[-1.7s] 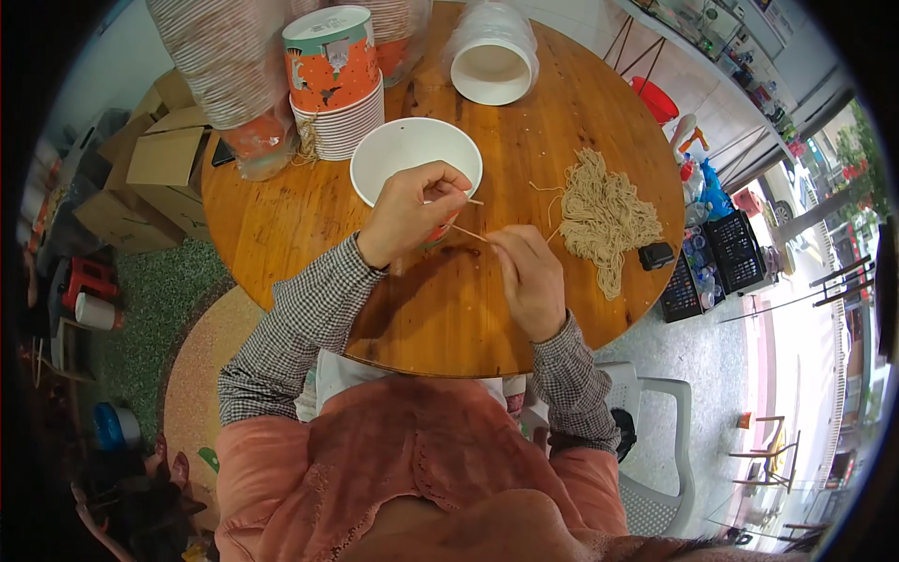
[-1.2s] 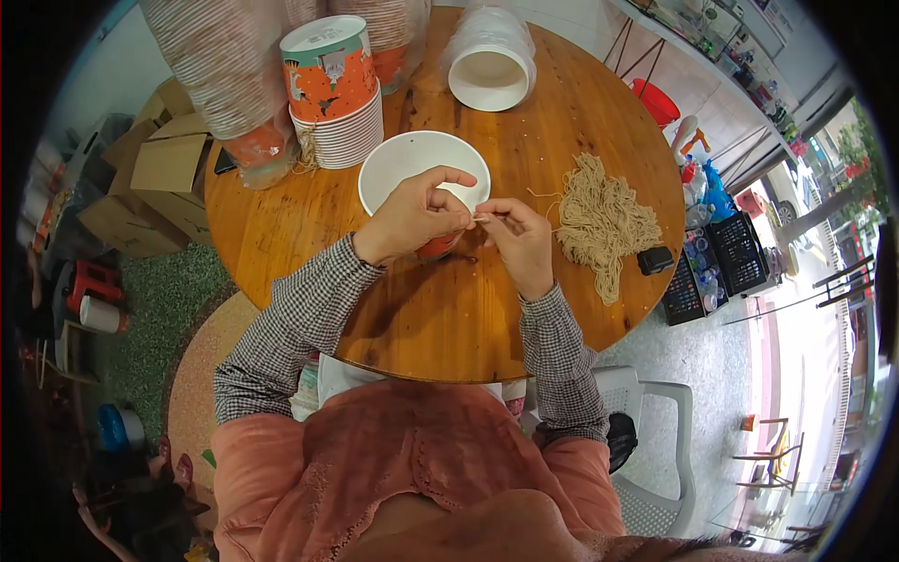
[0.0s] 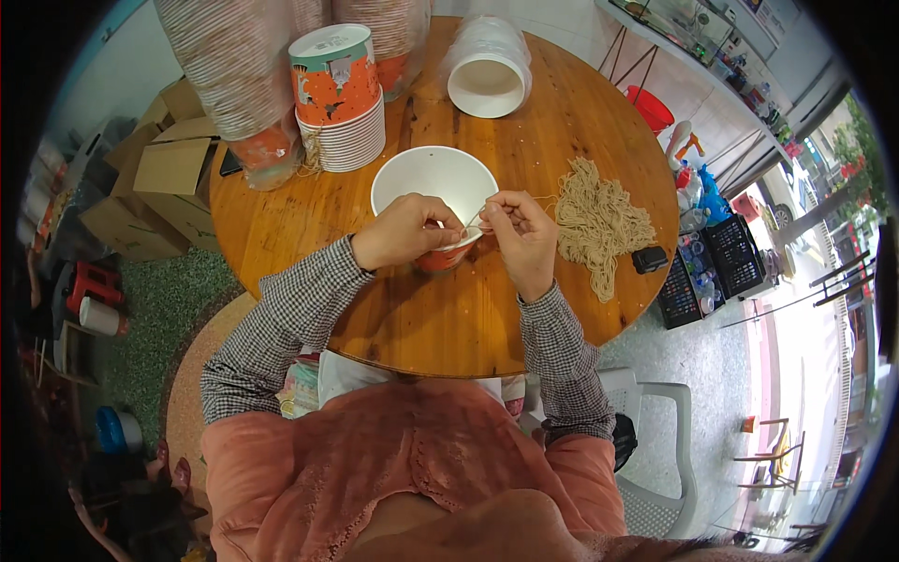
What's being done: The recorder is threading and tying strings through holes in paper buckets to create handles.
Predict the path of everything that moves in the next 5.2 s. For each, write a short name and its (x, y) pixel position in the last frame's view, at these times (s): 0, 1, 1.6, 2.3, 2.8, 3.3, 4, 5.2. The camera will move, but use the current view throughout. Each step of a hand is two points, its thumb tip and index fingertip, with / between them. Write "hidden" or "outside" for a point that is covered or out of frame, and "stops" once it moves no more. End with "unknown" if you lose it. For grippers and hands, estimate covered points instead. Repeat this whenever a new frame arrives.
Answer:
length of beige twine: (473, 225) (472, 244) (454, 239) (456, 241) (456, 237) (456, 239) (464, 240) (465, 225)
left hand: (456, 235)/(459, 233) (461, 215)/(464, 223) (460, 214)/(456, 222) (459, 217)/(457, 225) (452, 219)/(451, 216) (449, 222)/(448, 217) (458, 215)/(467, 222) (438, 207)/(441, 207)
right hand: (494, 207)/(491, 203) (482, 220)/(479, 218) (470, 230)/(473, 227) (468, 222)/(465, 220) (464, 230)/(468, 227) (468, 225)/(470, 219) (475, 225)/(473, 212) (487, 229)/(487, 229)

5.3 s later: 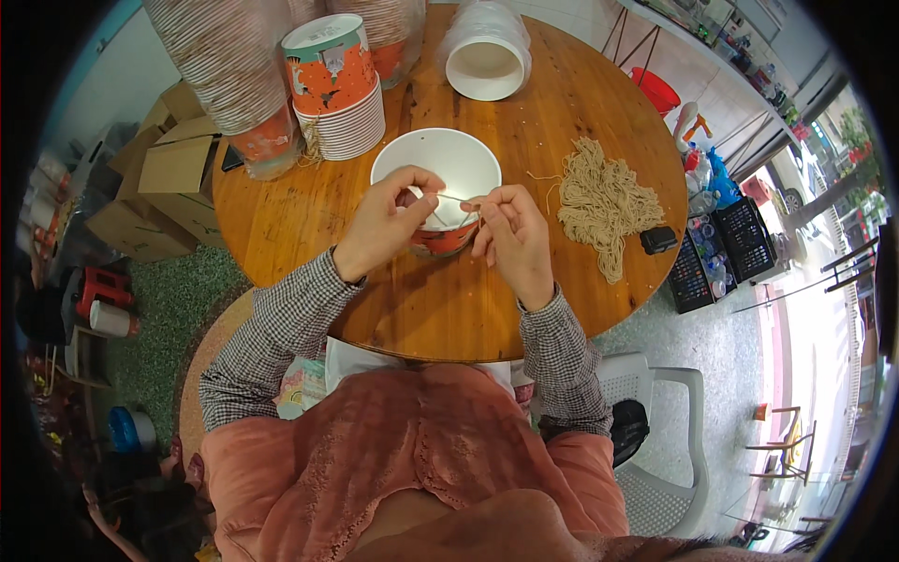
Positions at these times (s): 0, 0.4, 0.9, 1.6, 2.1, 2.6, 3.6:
length of beige twine: (462, 202) (470, 208) (472, 201) (483, 188) (509, 191) (422, 215) (408, 250)
left hand: (437, 196)/(441, 187) (472, 217)/(472, 199) (469, 210)/(471, 200) (465, 208)/(461, 202) (438, 244)/(438, 240) (447, 279)/(461, 258) (435, 298)/(436, 290)
right hand: (486, 206)/(483, 207) (481, 204)/(481, 203) (478, 197)/(478, 193) (503, 172)/(501, 150) (566, 142)/(560, 120) (472, 219)/(459, 206) (449, 297)/(444, 279)

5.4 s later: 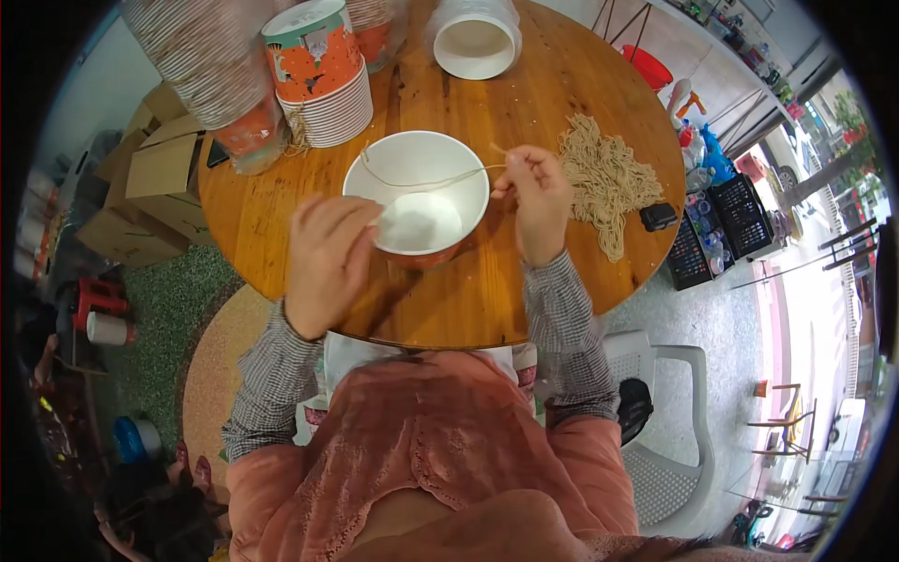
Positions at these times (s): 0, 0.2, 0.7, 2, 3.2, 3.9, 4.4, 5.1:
length of beige twine: (431, 183) (425, 210) (417, 207) (427, 203) (430, 202) (427, 201) (466, 198) (461, 213)
left hand: (367, 233)/(377, 212) (463, 246)/(463, 222) (457, 236)/(464, 216) (452, 239)/(459, 234) (451, 231)/(453, 213) unknown
right hand: (517, 153)/(512, 153) (507, 211)/(504, 206) (480, 239)/(481, 234) (477, 236)/(477, 233) (475, 232)/(473, 230) (468, 238)/(463, 232) (481, 255)/(475, 249) (470, 248)/(475, 239)

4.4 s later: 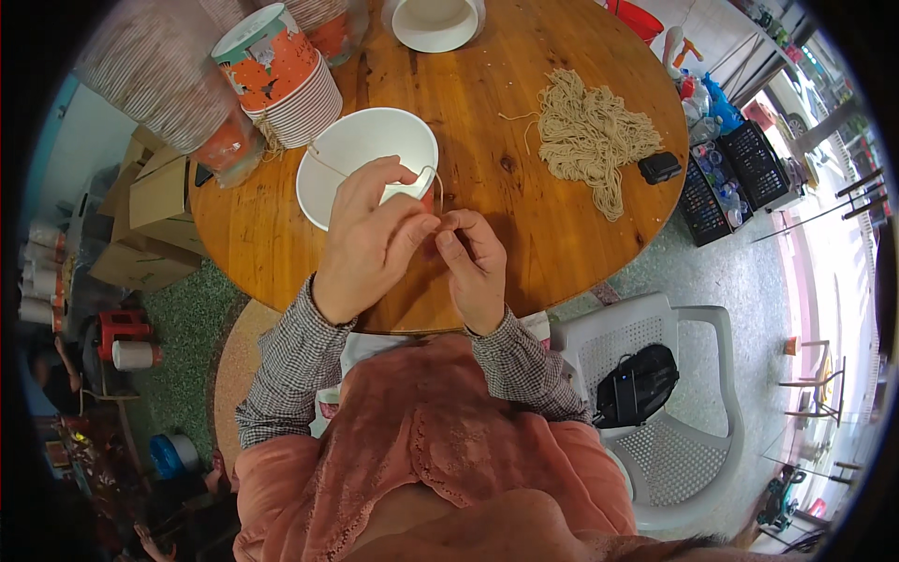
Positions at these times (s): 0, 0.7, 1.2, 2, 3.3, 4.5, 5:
orange paper bucket with white inside: (368, 173) (370, 175) (370, 174) (370, 173) (372, 181) (362, 226) (361, 230)
length of beige twine: (420, 173) (417, 190) (428, 144) (410, 161) (373, 181) (374, 254) (382, 258)
left hand: (421, 217)/(420, 208) (417, 223)/(416, 217) (416, 204)/(410, 180) (414, 206)/(418, 186) (378, 200)/(373, 187) (381, 261)/(386, 255) (397, 275)/(394, 271)
right hand: (445, 232)/(440, 226) (435, 225)/(438, 215) (474, 155)/(475, 155) (430, 202)/(435, 196) (389, 192)/(392, 186) (427, 259)/(424, 241) (420, 256)/(421, 248)

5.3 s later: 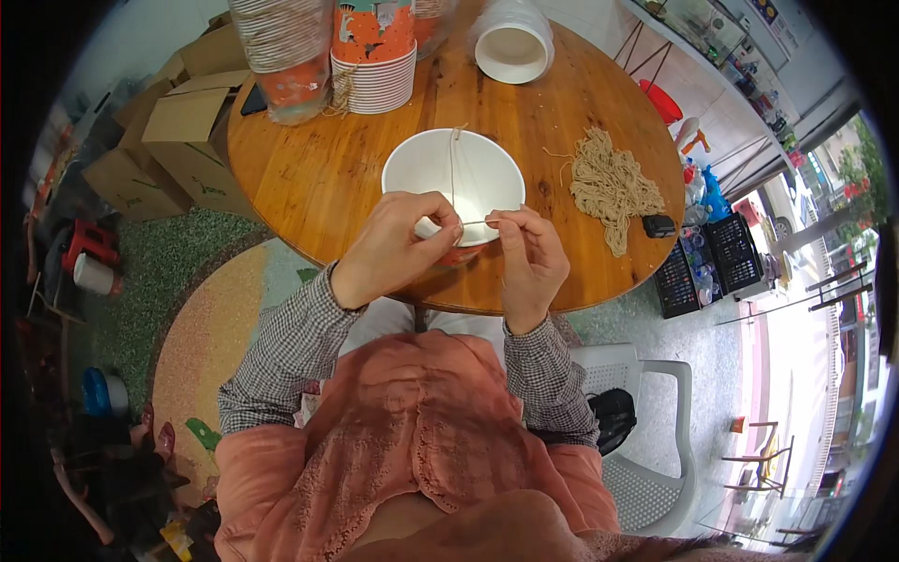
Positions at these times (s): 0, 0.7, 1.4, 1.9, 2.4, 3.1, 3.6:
length of beige twine: (455, 211) (471, 213) (473, 204) (478, 208) (479, 208) (465, 210) (468, 210)
left hand: (457, 234)/(451, 230) (457, 231)/(464, 218) (449, 217)/(454, 206) (448, 220)/(448, 209) (456, 232)/(458, 226) (447, 213)/(463, 222) (436, 238)/(442, 224)
right hand: (507, 223)/(503, 214) (474, 256)/(475, 247) (468, 226)/(463, 222) (466, 231)/(465, 230) (470, 229)/(469, 227) (467, 237)/(475, 214) (474, 230)/(474, 220)

